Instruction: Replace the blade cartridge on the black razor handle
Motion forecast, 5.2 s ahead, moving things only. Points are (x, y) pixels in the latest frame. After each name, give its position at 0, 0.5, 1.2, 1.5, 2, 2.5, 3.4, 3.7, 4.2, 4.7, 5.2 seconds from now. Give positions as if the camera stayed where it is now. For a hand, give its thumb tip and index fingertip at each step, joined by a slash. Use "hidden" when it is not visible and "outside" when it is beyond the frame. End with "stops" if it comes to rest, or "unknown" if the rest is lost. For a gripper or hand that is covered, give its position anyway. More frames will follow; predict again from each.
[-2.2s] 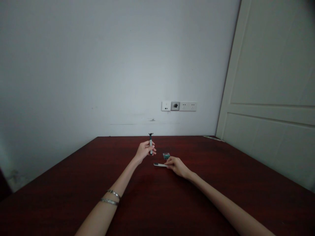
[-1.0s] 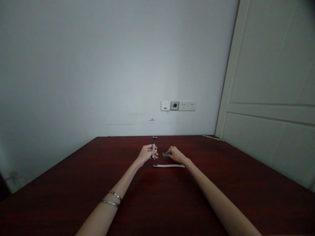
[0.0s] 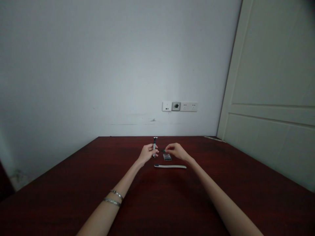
green and black blade cartridge: (163, 151) (160, 152) (160, 149) (163, 141) (160, 138) (158, 139) (158, 139) (157, 140) (157, 140) (157, 140) (149, 136)
left hand: (158, 150)/(157, 148) (159, 152)/(159, 149) (157, 148)/(156, 145) (156, 148)/(154, 147) (159, 154)/(153, 152) (161, 155)/(156, 153) (161, 156)/(157, 153) (161, 155)/(158, 153) (162, 154)/(159, 155) (161, 152)/(159, 155) (156, 145)/(155, 143)
right hand: (166, 151)/(165, 152) (161, 151)/(160, 153) (163, 150)/(160, 149) (166, 141)/(165, 141) (163, 136)/(162, 138) (161, 138)/(159, 139) (160, 139)/(158, 140) (160, 139)/(158, 140) (160, 139)/(158, 141) (160, 140)/(158, 142) (161, 146)/(161, 149)

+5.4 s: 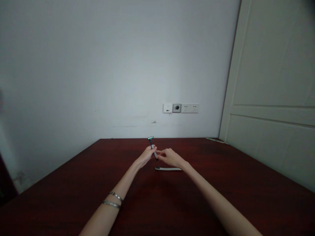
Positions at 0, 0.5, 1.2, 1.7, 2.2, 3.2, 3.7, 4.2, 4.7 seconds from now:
black and silver razor handle: (154, 149) (157, 152) (156, 158) (155, 158) (157, 161) stops
green and black blade cartridge: (150, 138) (155, 141) (154, 150) (153, 152) hidden hidden hidden hidden hidden
green and black blade cartridge: (145, 157) (145, 157) (145, 157) (147, 155) (158, 154) (163, 155) (161, 155) (161, 153) (160, 151)
left hand: (158, 146)/(157, 147) (154, 148)/(153, 149) (146, 157)/(145, 156) (146, 156)/(146, 157) (156, 155)/(157, 156) (160, 154)/(160, 155) (161, 155)/(162, 156) (159, 151)/(159, 151) (159, 149)/(158, 149)
right hand: (157, 156)/(159, 160) (156, 157)/(159, 160) (156, 162)/(158, 160) (154, 162)/(157, 161) (164, 150)/(163, 152) (166, 153)/(164, 153) (162, 153)/(160, 155) (163, 151)/(161, 152) (162, 151)/(161, 151)

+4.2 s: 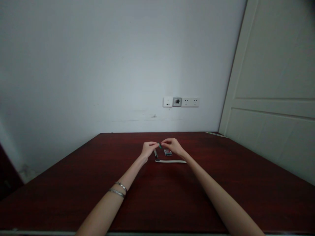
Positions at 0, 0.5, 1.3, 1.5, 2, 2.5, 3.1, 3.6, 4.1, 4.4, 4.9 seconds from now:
green and black blade cartridge: (160, 146) (160, 143) (168, 150) (168, 150) (168, 151) (167, 147) (165, 143) (163, 139) (169, 147) (168, 151) (168, 151)
left hand: (159, 144)/(159, 144) (158, 142)/(158, 142) (167, 156)/(169, 147) (167, 155)/(168, 147) (167, 156)/(168, 147) (165, 147)/(167, 147) (164, 145)/(165, 144) (165, 140)/(163, 139) (166, 151)/(165, 145) (166, 155)/(167, 147) (166, 155)/(167, 146)
right hand: (162, 144)/(161, 145) (162, 144)/(161, 144) (172, 150)/(170, 150) (172, 150)/(170, 151) (172, 150)/(170, 151) (170, 146)/(168, 148) (169, 142)/(167, 143) (166, 141)/(165, 142) (173, 148)/(172, 148) (172, 150)/(171, 151) (171, 150)/(169, 150)

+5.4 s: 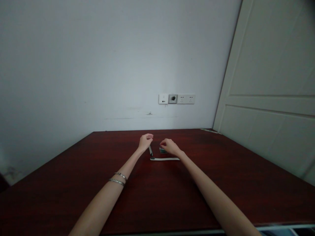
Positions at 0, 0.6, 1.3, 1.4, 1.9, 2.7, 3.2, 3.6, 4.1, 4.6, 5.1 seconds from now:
black and silver razor handle: (151, 151) (149, 146) (178, 138) (183, 139) (192, 143) (195, 145) hidden hidden hidden (195, 146) (195, 146)
clear plastic cartridge case: (163, 150) (163, 150) (163, 150) (163, 150) (163, 149) (166, 147) (170, 147) (171, 147) (170, 146) (181, 143) (200, 145)
green and black blade cartridge: (147, 143) (147, 143) (175, 134) (179, 135) (188, 138) stops
left hand: (151, 140)/(154, 136) (142, 139)/(145, 137) (161, 151)/(161, 143) (162, 152)/(162, 143) (163, 153)/(164, 144) (165, 151)/(165, 141) (169, 152)/(169, 140) (169, 153)/(170, 141) (170, 151)/(170, 140) (167, 152)/(169, 148) (170, 159)/(171, 157)
right hand: (161, 146)/(160, 146) (150, 150)/(150, 148) (178, 141)/(178, 142) (183, 142)/(183, 143) (192, 146)/(192, 147) (194, 145)/(194, 145) (176, 153)/(172, 143) (175, 153)/(172, 146) (175, 151)/(172, 145) (186, 147)/(181, 141) (206, 149)/(200, 144)

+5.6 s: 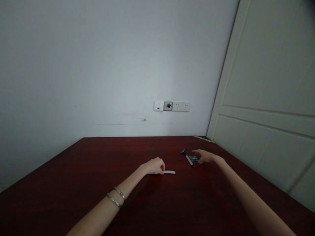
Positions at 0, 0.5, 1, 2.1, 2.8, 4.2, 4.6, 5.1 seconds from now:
white toothbrush: (160, 172) (164, 168) (168, 167) (205, 163) hidden (203, 200) stops
left hand: (163, 175)/(165, 173) (162, 169)/(165, 171) (166, 167)/(167, 169) (147, 159)/(149, 156) (139, 161)/(141, 158) unknown
right hand: (200, 163)/(191, 152) (174, 168)/(174, 168) (173, 170)/(174, 172) (207, 165)/(207, 167) (190, 158)/(189, 156) (155, 164)/(156, 160) (156, 165)/(157, 160) (157, 165)/(158, 157)

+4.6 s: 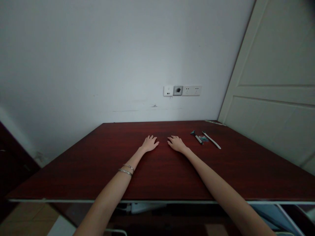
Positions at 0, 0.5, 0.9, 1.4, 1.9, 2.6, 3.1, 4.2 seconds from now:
black and silver razor handle: (198, 138) (198, 138) (198, 138) (198, 138) (198, 138) (197, 137) (195, 136) (165, 134)
green and black blade cartridge: (192, 132) (192, 132) (192, 132) (192, 132) (192, 132) (193, 132) (192, 131) (159, 126)
right hand: (168, 141)/(168, 138) (168, 141)/(169, 135) (191, 133)/(190, 130) (202, 137)/(205, 137) (198, 138)/(201, 140) (198, 140)/(199, 140) (196, 139)/(197, 140) (167, 140)/(167, 137)

